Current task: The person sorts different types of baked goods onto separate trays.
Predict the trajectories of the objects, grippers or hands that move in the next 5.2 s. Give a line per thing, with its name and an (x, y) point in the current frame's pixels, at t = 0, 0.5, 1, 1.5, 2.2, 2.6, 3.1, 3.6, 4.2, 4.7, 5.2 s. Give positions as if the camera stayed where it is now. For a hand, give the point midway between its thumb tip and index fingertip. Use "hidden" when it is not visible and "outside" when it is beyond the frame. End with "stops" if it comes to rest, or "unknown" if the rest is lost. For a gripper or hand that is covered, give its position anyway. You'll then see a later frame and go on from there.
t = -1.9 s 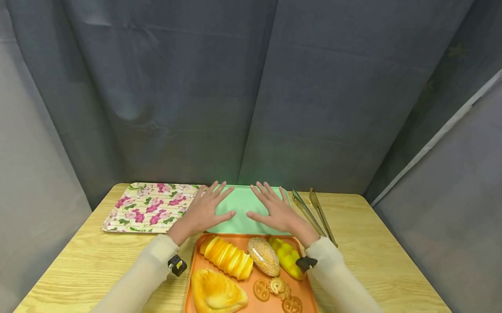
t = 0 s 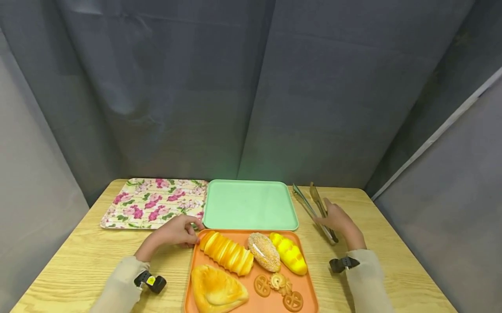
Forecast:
metal tongs: (314, 209) (313, 206) (316, 199) (320, 183) (285, 187) (259, 218) (252, 235) (251, 238) (249, 236) (260, 216) (275, 198)
orange striped long bread: (227, 253) (227, 253) (227, 253) (227, 253) (227, 253) (227, 253) (227, 253) (227, 253) (224, 251) (229, 227) (246, 203)
right hand: (325, 207) (321, 212) (329, 203) (334, 189) (303, 196) (280, 220) (271, 232) (274, 243) (268, 236) (279, 223) (293, 204)

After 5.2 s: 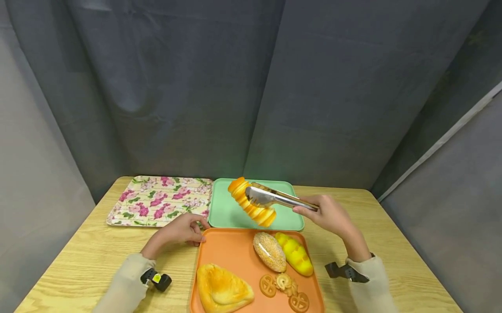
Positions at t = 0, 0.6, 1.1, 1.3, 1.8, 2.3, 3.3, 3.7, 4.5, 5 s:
metal tongs: (282, 198) (301, 181) (304, 181) (303, 185) (302, 191) (301, 190) (302, 186) (292, 184) (254, 233) (251, 255)
orange striped long bread: (252, 203) (273, 183) (281, 188) (281, 191) (281, 196) (282, 196) stops
right hand: (299, 205) (317, 187) (319, 187) (319, 190) (316, 194) (316, 194) (318, 190) (310, 192) (275, 230) (272, 247)

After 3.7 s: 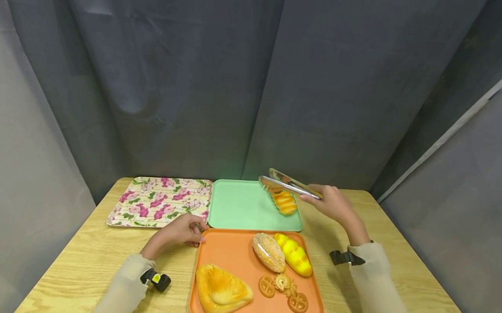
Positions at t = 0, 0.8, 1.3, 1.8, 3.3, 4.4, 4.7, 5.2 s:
metal tongs: (291, 185) (253, 233) (250, 255) (251, 260) (260, 217) (265, 173) (258, 176) (252, 182)
triangular golden pastry: (221, 288) (221, 288) (221, 288) (222, 289) (224, 228) (236, 176) (233, 180) (230, 188)
right hand: (309, 192) (274, 230) (270, 247) (274, 257) (282, 218) (285, 181) (277, 180) (270, 185)

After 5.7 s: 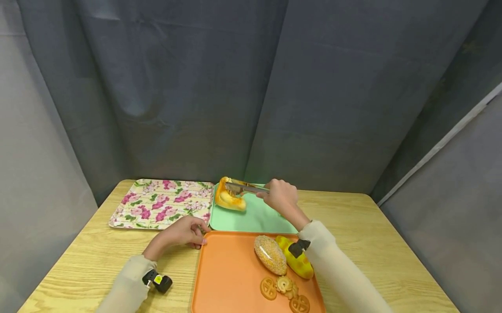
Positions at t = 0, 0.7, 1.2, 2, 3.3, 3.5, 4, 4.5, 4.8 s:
metal tongs: (249, 187) (248, 190) (250, 190) (251, 188) (294, 223) (295, 227) (291, 232) (284, 232) (284, 234)
right hand: (267, 192) (266, 193) (269, 199) (270, 193) (312, 223) (315, 227) (310, 231) (304, 231) (306, 235)

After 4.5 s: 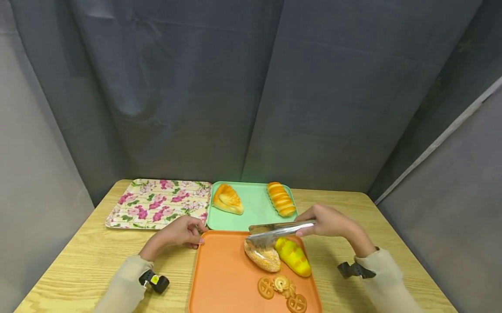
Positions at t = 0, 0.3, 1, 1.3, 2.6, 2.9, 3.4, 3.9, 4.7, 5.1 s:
metal tongs: (282, 231) (281, 233) (280, 227) (280, 216) (274, 184) (268, 188) stops
oval sesame bread roll: (262, 255) (263, 255) (260, 246) (256, 232) (255, 192) (251, 197) stops
right hand: (301, 230) (303, 234) (303, 228) (301, 219) (292, 191) (286, 193) (285, 199) (286, 199) (285, 195) (285, 195)

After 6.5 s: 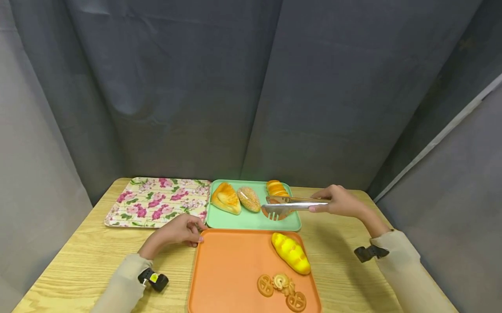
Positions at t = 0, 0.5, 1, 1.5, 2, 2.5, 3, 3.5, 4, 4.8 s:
metal tongs: (295, 204) (310, 220) (316, 230) (312, 233) (310, 228) (308, 212) (300, 195) (284, 195) (277, 199) (275, 200)
yellow bread loaf: (291, 253) (291, 253) (291, 253) (290, 254) (289, 251) (284, 231) (278, 213) (267, 212) (263, 218) (262, 218)
right hand: (314, 205) (330, 218) (338, 226) (334, 228) (332, 222) (328, 205) (320, 190) (302, 185) (293, 190) (292, 191)

